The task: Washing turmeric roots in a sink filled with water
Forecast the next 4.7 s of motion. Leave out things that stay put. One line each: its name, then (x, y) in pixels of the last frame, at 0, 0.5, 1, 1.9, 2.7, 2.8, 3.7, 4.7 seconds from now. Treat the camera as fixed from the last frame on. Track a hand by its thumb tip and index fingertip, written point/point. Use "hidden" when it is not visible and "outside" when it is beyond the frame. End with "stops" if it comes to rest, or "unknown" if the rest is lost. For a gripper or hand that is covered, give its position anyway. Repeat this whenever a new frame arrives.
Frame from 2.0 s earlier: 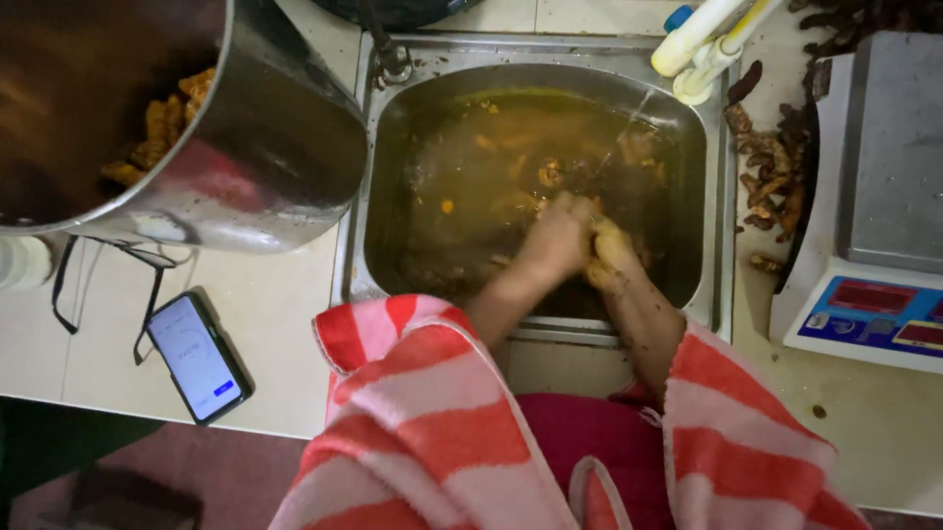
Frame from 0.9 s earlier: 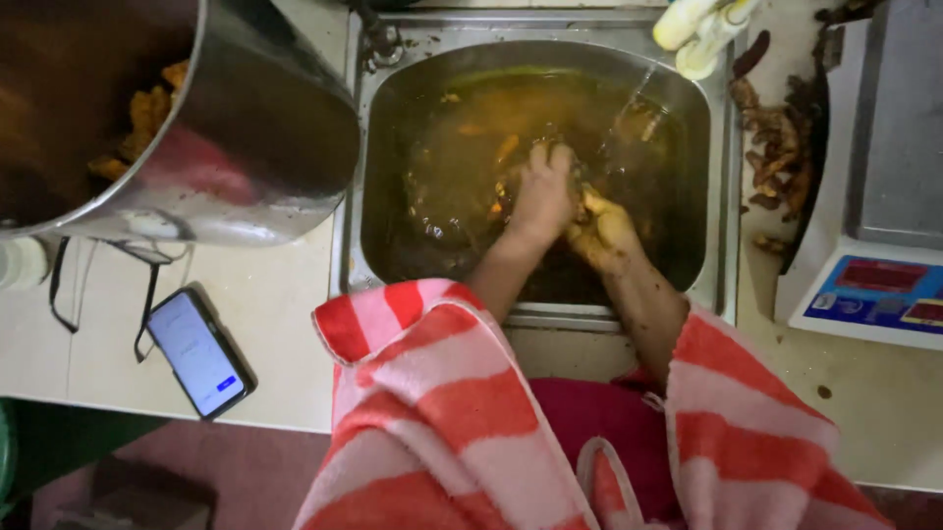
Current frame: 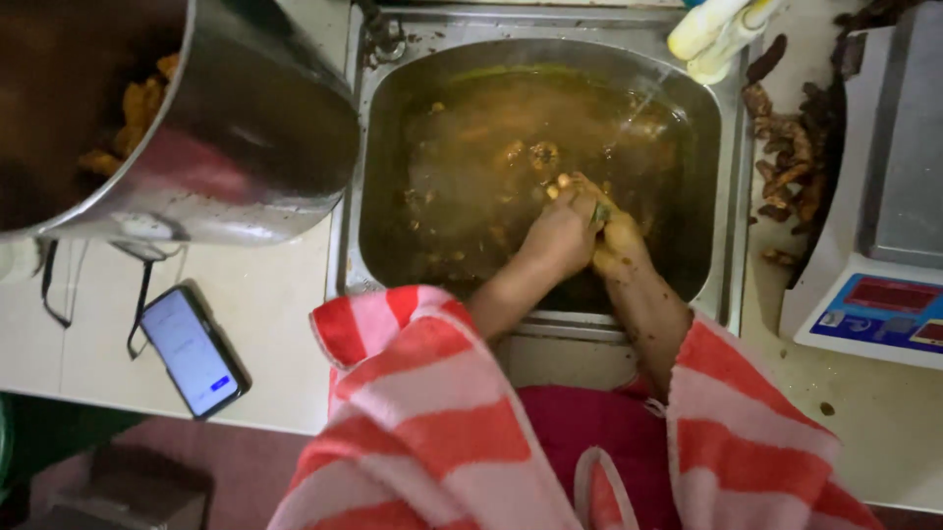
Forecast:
dark green scouring pad: (600, 215) (583, 224) (550, 194) hidden hidden hidden (583, 220) hidden
knobbly turmeric root: (579, 185) (578, 189) (587, 204) (580, 204) (572, 208) (571, 208) (572, 183) (566, 213)
left hand: (599, 219)/(594, 195) (592, 228)/(582, 207) (568, 202)/(558, 186) (501, 163)/(484, 141) (576, 217)/(573, 196) (563, 192)/(559, 167) (583, 227)/(580, 207) (562, 182)/(554, 162)
right hand: (588, 194)/(576, 176) (590, 182)/(574, 169) (591, 182)/(579, 173) (584, 186)/(567, 180) (578, 188)/(572, 173) (572, 192)/(571, 175) (583, 176)/(572, 172) (568, 191)/(557, 180)

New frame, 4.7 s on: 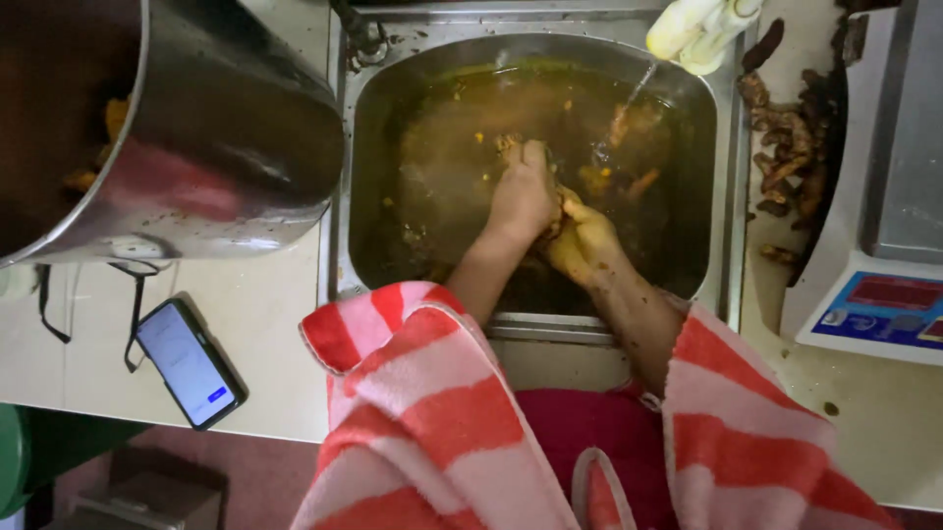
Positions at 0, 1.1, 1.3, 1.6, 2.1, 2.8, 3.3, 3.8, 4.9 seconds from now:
dark green scouring pad: hidden (491, 196) (568, 207) (574, 177) (570, 199) (568, 241) (514, 208) (571, 214) (531, 196)
knobbly turmeric root: (558, 213) (583, 200) (566, 184) (570, 187) (575, 192) (581, 198) (536, 202) hidden (574, 196)
left hand: (553, 183)/(543, 162) (514, 212)/(495, 185) (566, 217)/(561, 185) (575, 185)/(561, 170) (572, 202)/(564, 176) (586, 237)/(581, 223) (526, 216)/(517, 196) (569, 231)/(574, 196) (534, 216)/(536, 196)
right hand: (560, 191)/(549, 180) (584, 173)/(578, 185) (572, 172)/(566, 178) (581, 181)/(573, 174) (571, 193)/(571, 163) (581, 193)/(580, 165) (544, 213)/(537, 193) (574, 190)/(562, 214) (606, 177)/(591, 208)

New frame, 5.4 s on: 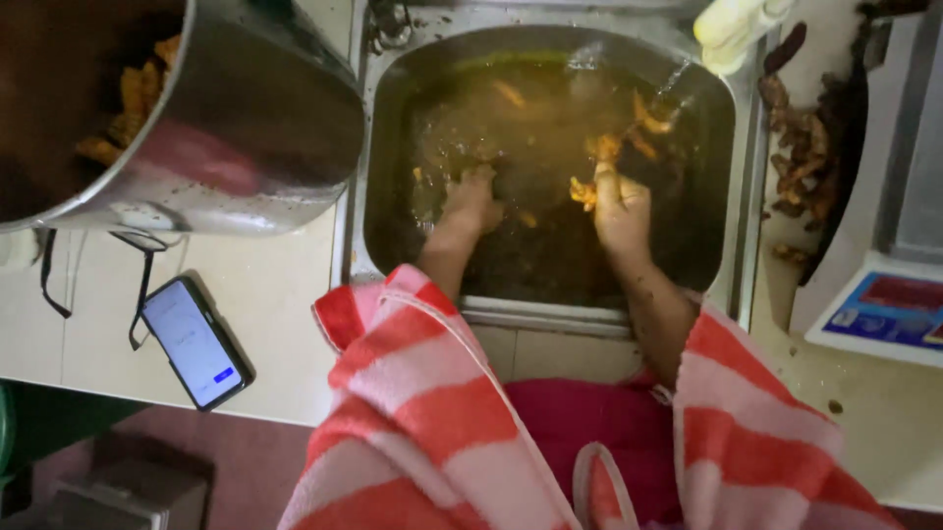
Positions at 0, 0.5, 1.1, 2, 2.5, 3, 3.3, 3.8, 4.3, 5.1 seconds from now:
dark green scouring pad: (550, 182) (557, 179) (497, 181) (564, 161) (583, 190) (601, 217) (611, 233) (555, 196) (611, 232) (598, 214)
knobbly turmeric root: (585, 193) (595, 200) (581, 186) (608, 193) (609, 193) (615, 198) (609, 204) (600, 213) (595, 214) (588, 214)
left hand: (496, 204)/(492, 170) (548, 203)/(555, 163) (514, 192)/(498, 167) (570, 180)/(582, 158) (484, 191)/(485, 165) (568, 214)/(578, 191) (601, 231)/(615, 213) (557, 206)/(568, 202) (599, 234)/(611, 221) (540, 205)/(541, 187)
right hand: (599, 168)/(584, 202) (603, 169)/(589, 190) (598, 162)/(575, 189) (608, 172)/(592, 198) (615, 158)/(600, 198) (618, 158)/(601, 197) (599, 165)/(591, 202) (593, 178)/(594, 210) (582, 191)/(581, 206) (586, 180)/(588, 190)

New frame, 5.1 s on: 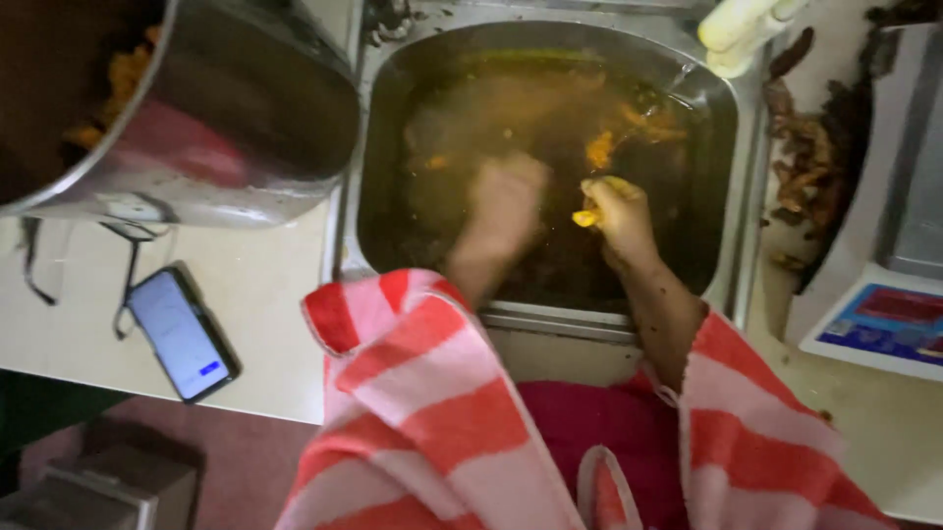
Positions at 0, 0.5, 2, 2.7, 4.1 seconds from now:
dark green scouring pad: (595, 218) (588, 207) (433, 208) (438, 205) (598, 210)
knobbly turmeric root: (586, 216) (593, 188) (154, 44) (181, 39) hidden
orange turmeric root: hidden hidden (553, 199) (530, 209) (593, 179)
left hand: (538, 206)/(539, 188) (572, 213)/(577, 186) (442, 222)/(434, 200) (448, 214)/(441, 188) (594, 215)/(584, 194)
right hand: (585, 183)/(587, 192) (569, 180)/(576, 183) (323, 12)/(330, 7) (535, 210)/(519, 198) (597, 164)/(580, 178)

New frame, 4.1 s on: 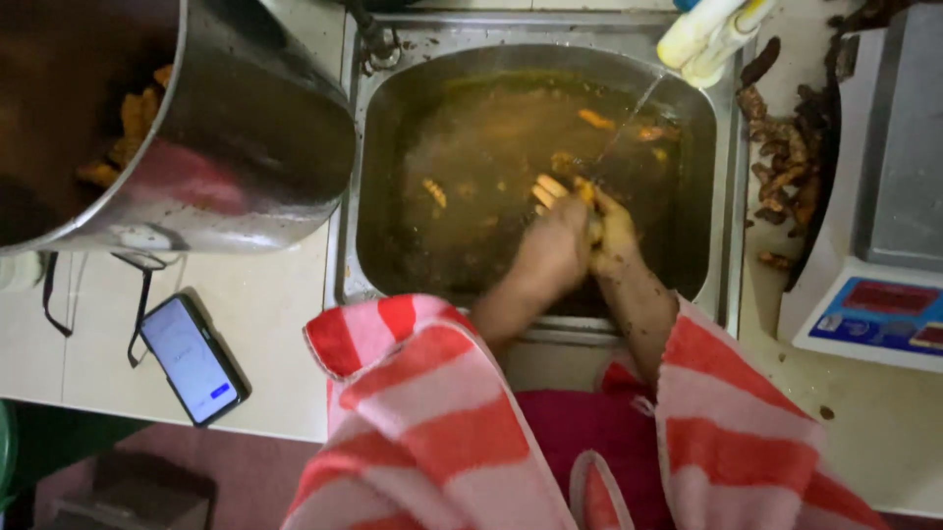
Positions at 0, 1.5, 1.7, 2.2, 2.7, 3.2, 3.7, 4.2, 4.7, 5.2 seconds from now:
dark green scouring pad: (592, 224) (594, 190) (610, 230) (592, 239) (557, 205) (573, 188) (585, 179) (581, 186) (577, 193) (574, 199)
orange turmeric root: (585, 194) hidden (600, 194) (603, 206) (591, 202) (592, 202) (590, 207) (588, 197) (584, 205) (581, 212)
left hand: (589, 229)/(578, 209) (593, 201)/(593, 181) (604, 228)/(602, 205) (611, 237)/(612, 219) (568, 216)/(562, 194) (572, 190)/(583, 180) (592, 187)/(602, 174) (499, 196)/(487, 174) (591, 207)/(596, 194) (578, 202)/(584, 191)
right hand: (588, 180)/(573, 194) (590, 175)/(571, 175) (605, 179)/(582, 180) (610, 177)/(584, 195) (606, 166)/(579, 168) (595, 163)/(578, 170) (598, 171)/(590, 180) (604, 164)/(590, 172) (588, 176)/(571, 183) (603, 179)/(589, 177)

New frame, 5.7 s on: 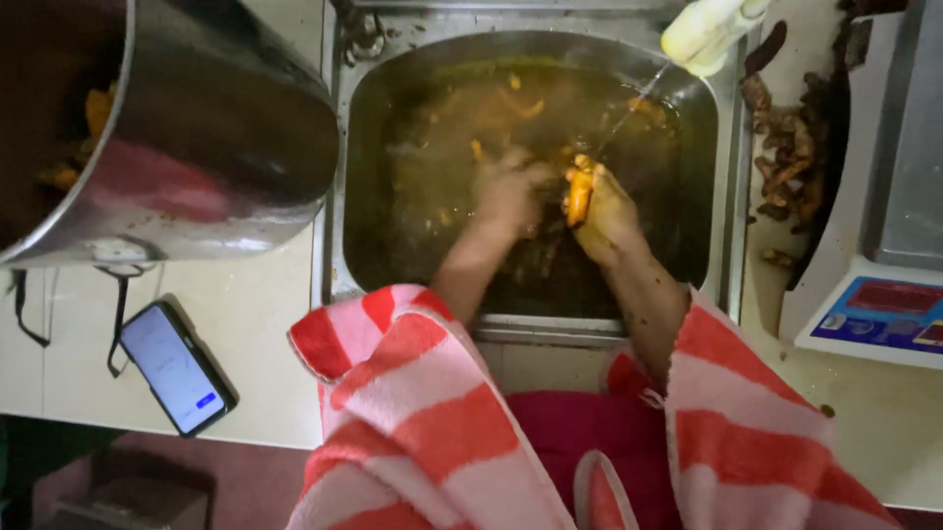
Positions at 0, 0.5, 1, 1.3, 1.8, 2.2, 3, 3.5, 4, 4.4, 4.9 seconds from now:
dark green scouring pad: (568, 180) (570, 175) (533, 179) (514, 167) hidden hidden hidden hidden (584, 196) (587, 205) (572, 220)
orange turmeric root: (578, 191) (575, 207) (569, 195) (567, 192) (577, 198) (568, 205) (566, 201) (563, 202) (583, 218) (596, 184) (598, 183)
left hand: (529, 189)/(539, 181) (587, 185)/(589, 167) (540, 181)/(547, 170) (538, 172)/(542, 157) (485, 203)/(487, 177) (549, 174)/(541, 158) (532, 177)/(536, 176) (487, 180)/(496, 173) (566, 199)/(573, 183) (584, 206)/(584, 176) (578, 219)/(575, 207)
right hand: (595, 163)/(576, 159) (564, 175)/(573, 167) (575, 162)/(565, 176) (581, 164)/(567, 180) (595, 169)/(573, 181) (573, 170)/(563, 177) (572, 176)/(552, 178) (569, 175)/(548, 182) (580, 167)/(568, 184) (610, 165)/(594, 186) (623, 162)/(598, 165)

